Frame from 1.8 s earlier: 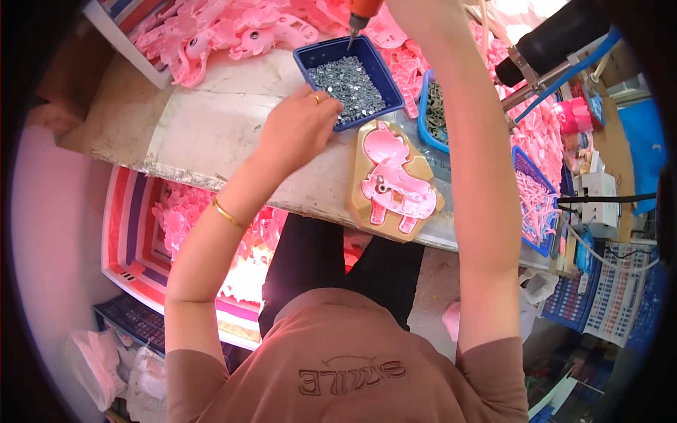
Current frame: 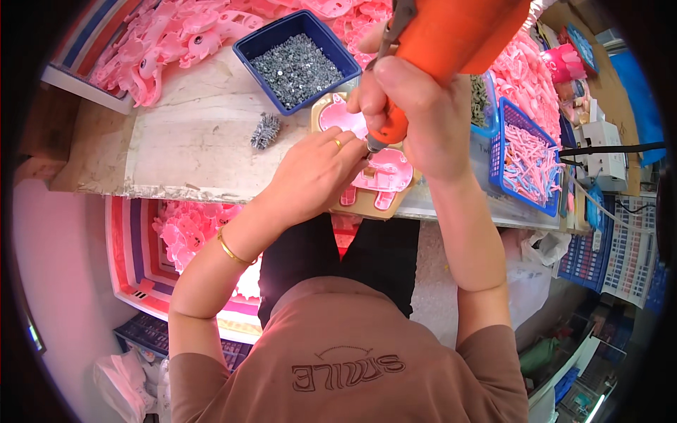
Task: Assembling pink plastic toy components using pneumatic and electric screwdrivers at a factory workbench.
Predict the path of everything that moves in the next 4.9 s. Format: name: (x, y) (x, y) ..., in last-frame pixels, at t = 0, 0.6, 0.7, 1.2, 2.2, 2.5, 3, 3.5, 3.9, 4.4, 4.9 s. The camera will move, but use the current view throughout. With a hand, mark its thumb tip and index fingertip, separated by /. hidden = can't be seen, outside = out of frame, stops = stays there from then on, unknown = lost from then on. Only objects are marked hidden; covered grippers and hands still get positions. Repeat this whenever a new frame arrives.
orange electric screwdriver: (450, 42) (413, 60) (428, 58) (482, 86) (465, 86) (379, 25) outside stops
black pneumatic screwdriver: outside outside outside outside outside outside (469, 16) (458, 64) (441, 78) (504, 20) outside
pink toy pony shell: (372, 167) (368, 168) (368, 169) (369, 161) (370, 160) (365, 159) (369, 154) (372, 162) (373, 162) (365, 158) (359, 147)
left hand: (364, 169)/(363, 151) (347, 206)/(357, 177) (348, 206)/(358, 175) (373, 202)/(378, 172) (374, 196)/(379, 169) (368, 200)/(376, 167) (367, 201)/(371, 170) (368, 197)/(367, 169) (367, 198)/(371, 163) (353, 193)/(354, 175) (338, 199)/(362, 188)
right hand: (378, 63)/(362, 44) (346, 92)/(346, 78) (355, 91)/(355, 77) (424, 99)/(421, 86) (401, 105)/(412, 83) (430, 69)/(413, 30) unknown

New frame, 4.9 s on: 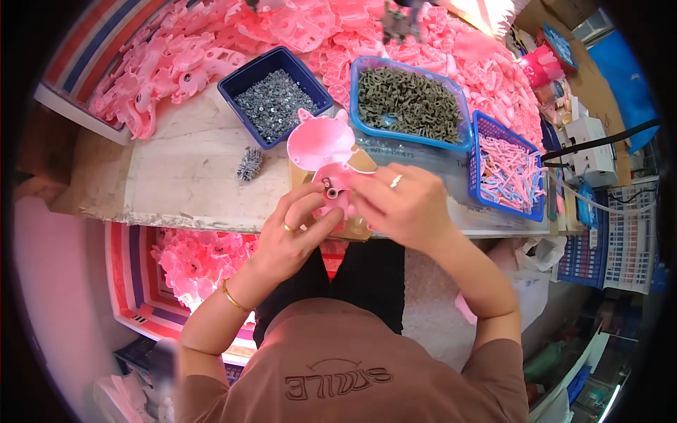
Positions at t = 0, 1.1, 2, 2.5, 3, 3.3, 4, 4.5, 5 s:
pink toy pony shell: (334, 174) (357, 211) hidden hidden hidden hidden hidden hidden hidden
pink toy pony shell: hidden hidden hidden hidden hidden hidden (171, 73) (192, 154) (337, 176)
small pink leg piece: hidden hidden (421, 162) (357, 205) (365, 200) (363, 213) (360, 225) (354, 210) (354, 210)
small pink leg piece: hidden hidden hidden (507, 107) (464, 106) (357, 194) (325, 212) stops
left hand: (318, 224)/(338, 213) (333, 248)/(341, 239) (368, 216)/(397, 177) (346, 228)/(362, 212) (350, 237)/(368, 220) (344, 251)/(359, 240) (193, 81)/(194, 70) (141, 201)/(130, 202) (313, 222)/(290, 154)
right hand: (367, 189)/(362, 176) (380, 213)/(379, 202) (431, 179)/(435, 171) (498, 114)/(502, 108) (468, 117)/(466, 101) (376, 198)/(359, 184) (355, 214)/(344, 210) (312, 200)/(308, 172) (371, 201)/(357, 179)

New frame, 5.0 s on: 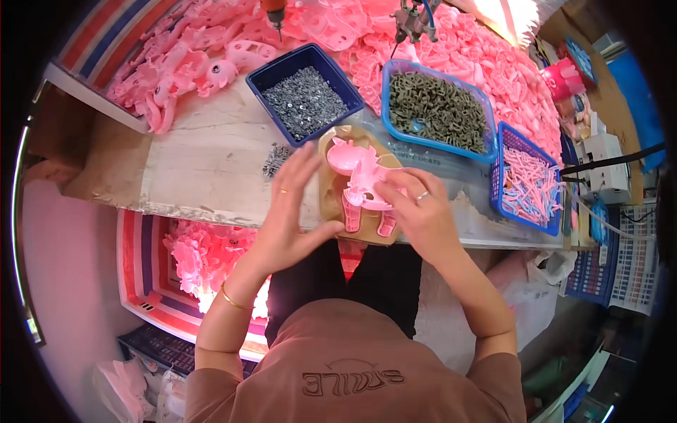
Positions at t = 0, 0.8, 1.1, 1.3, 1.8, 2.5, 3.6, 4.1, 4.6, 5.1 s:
pink toy pony shell: (367, 182) (379, 196) (375, 191) (379, 190) (381, 187) (381, 187) (381, 187) (354, 192) (353, 189) (359, 190)
small dark olive plastic fitting: hidden hidden hidden (422, 120) (421, 163) (396, 201) (393, 204) (356, 196) hidden hidden
thin pink plastic lever: hidden hidden hidden hidden hidden (501, 153) (401, 205) (365, 201) (368, 198) (371, 195)
left hand: (339, 226)/(322, 157) (376, 220)/(380, 173) (370, 222)/(374, 177) (371, 222)/(376, 177) (400, 199)/(403, 161) (393, 203)/(398, 194) (387, 190)/(392, 188) (321, 163)/(327, 155) (342, 214)/(350, 194) (345, 219)/(346, 199)
right hand: (396, 208)/(385, 186) (393, 222)/(396, 188) (433, 145)/(431, 130) (430, 124)/(425, 118) (425, 163)/(419, 156) (501, 159)/(500, 150) (405, 206)/(409, 194) (369, 203)/(369, 191) (363, 203)/(364, 195) (387, 202)/(392, 197)

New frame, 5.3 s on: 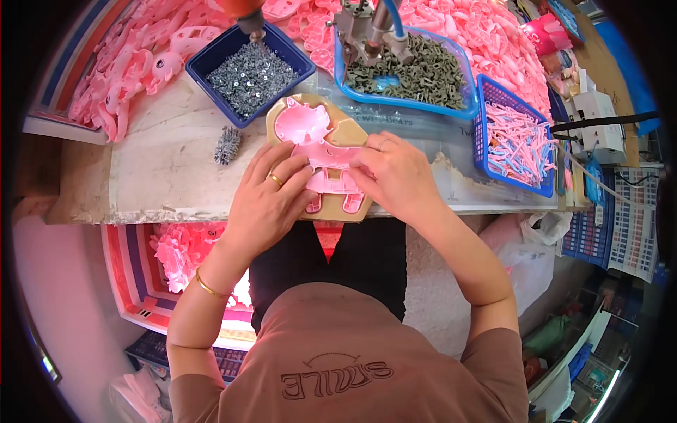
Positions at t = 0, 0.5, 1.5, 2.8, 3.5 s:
orange electric screwdriver: (243, 8) (243, 8) outside (408, 17) (414, 49)
pink toy pony shell: (325, 162) (322, 161) (297, 150) (338, 158) (337, 163)
left hand: (309, 194)/(307, 172) (308, 194)/(304, 171) (240, 105)/(238, 97) (352, 171)/(338, 160) (347, 189)/(351, 153)
right hand: (355, 170)/(361, 166) (328, 156)/(328, 131) (220, 14)/outside (325, 87)/(312, 48) (352, 110)/(344, 78)

